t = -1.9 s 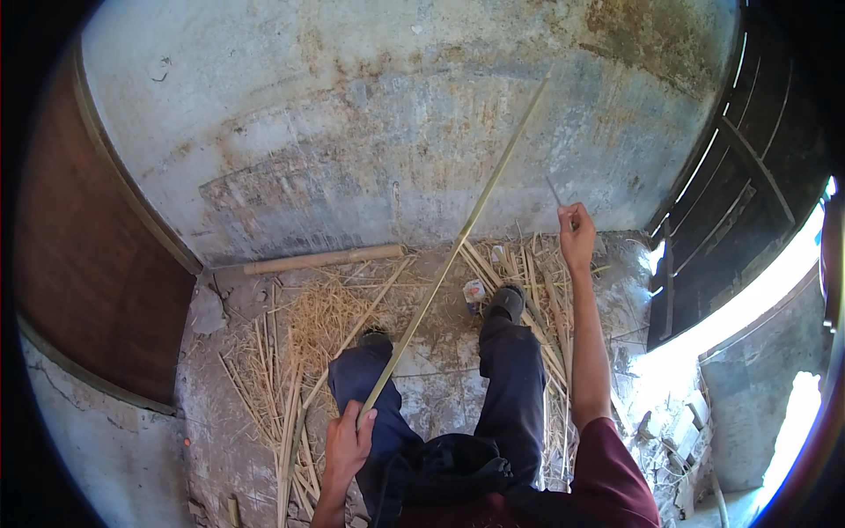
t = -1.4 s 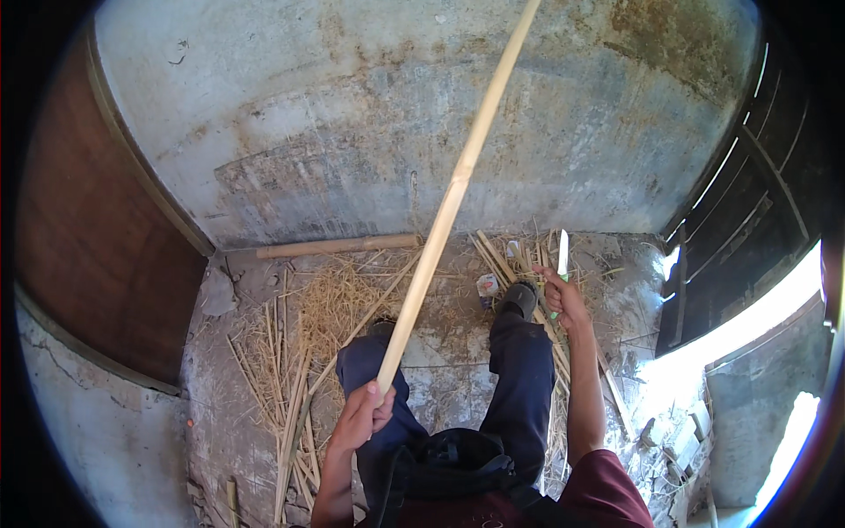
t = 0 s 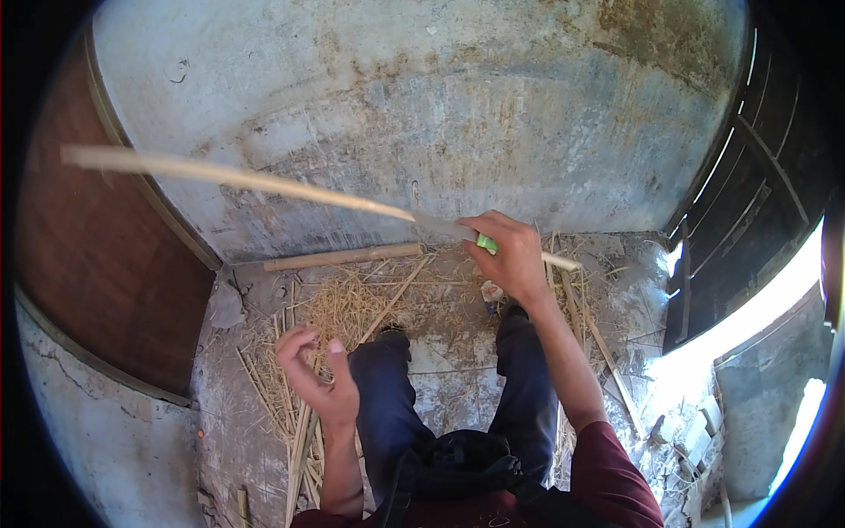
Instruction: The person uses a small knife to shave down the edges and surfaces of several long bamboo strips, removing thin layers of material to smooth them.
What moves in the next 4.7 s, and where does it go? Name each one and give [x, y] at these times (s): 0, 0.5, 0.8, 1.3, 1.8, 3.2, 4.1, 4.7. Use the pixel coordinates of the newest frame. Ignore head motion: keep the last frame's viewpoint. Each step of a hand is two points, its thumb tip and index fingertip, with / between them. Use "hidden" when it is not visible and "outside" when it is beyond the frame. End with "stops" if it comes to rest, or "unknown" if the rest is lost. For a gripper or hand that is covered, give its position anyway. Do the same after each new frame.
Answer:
long flat bamboo strip: [346, 201] [395, 334] [416, 346] [451, 318] [483, 292] [480, 281] [481, 285] [474, 281]
small knife with green handle: [467, 235] [471, 276] [488, 270] [546, 312] [477, 339] [465, 340] [474, 323] [460, 334]
left hand: [336, 344]/[309, 331] [399, 369]/[373, 337] [403, 365]/[387, 363] [426, 362]/[416, 365] [450, 363]/[442, 368] [448, 360]/[449, 381] [442, 371]/[442, 392] [442, 362]/[441, 386]
right hand: [471, 242]/[466, 226] [483, 288]/[482, 273] [497, 275]/[484, 258] [534, 308]/[528, 297] [494, 345]/[486, 333] [478, 343]/[468, 323] [485, 322]/[480, 311] [468, 334]/[463, 314]

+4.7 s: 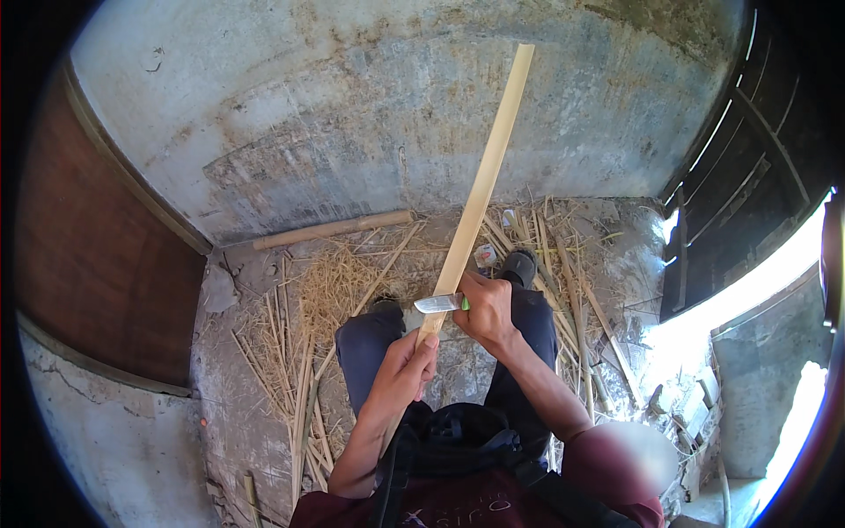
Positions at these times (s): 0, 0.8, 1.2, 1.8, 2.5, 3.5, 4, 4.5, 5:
long flat bamboo strip: [462, 247] [451, 272] [452, 273] [407, 268] [424, 284] [475, 248] [470, 242] [473, 247] [478, 245]
small knife with green handle: [450, 304] [467, 263] [489, 230] [505, 251] [503, 237] [461, 302] [490, 277] [447, 322] [446, 328]
left hand: [432, 335]/[432, 360] [418, 351]/[418, 373] [416, 361]/[417, 382] [382, 358]/[380, 367] [396, 354]/[388, 357] [422, 340]/[422, 346] [428, 337]/[416, 337] [438, 342]/[422, 331] [438, 346]/[430, 332]
right hand: [458, 303]/[452, 283] [476, 262]/[474, 252] [494, 234]/[491, 224] [506, 260]/[509, 256] [520, 245]/[526, 230] [473, 326]/[480, 313] [494, 297]/[506, 285] [461, 340]/[469, 333] [460, 344]/[466, 337]

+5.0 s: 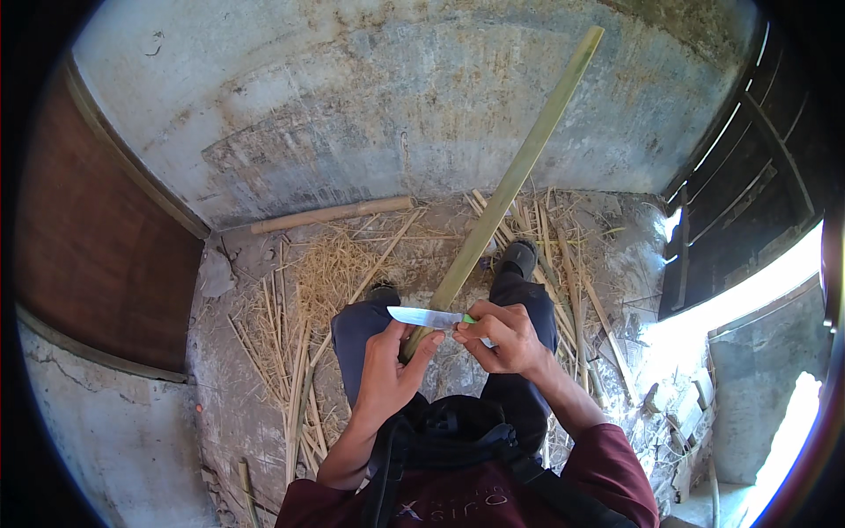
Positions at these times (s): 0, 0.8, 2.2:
long flat bamboo strip: [481, 235] [478, 236] [462, 249]
small knife with green handle: [445, 319] [481, 281] [582, 209]
left hand: [437, 337]/[428, 322] [432, 343]/[423, 337] [402, 355]/[396, 357]
right hand: [459, 337]/[466, 330] [486, 300]/[498, 301] [571, 195]/[573, 200]

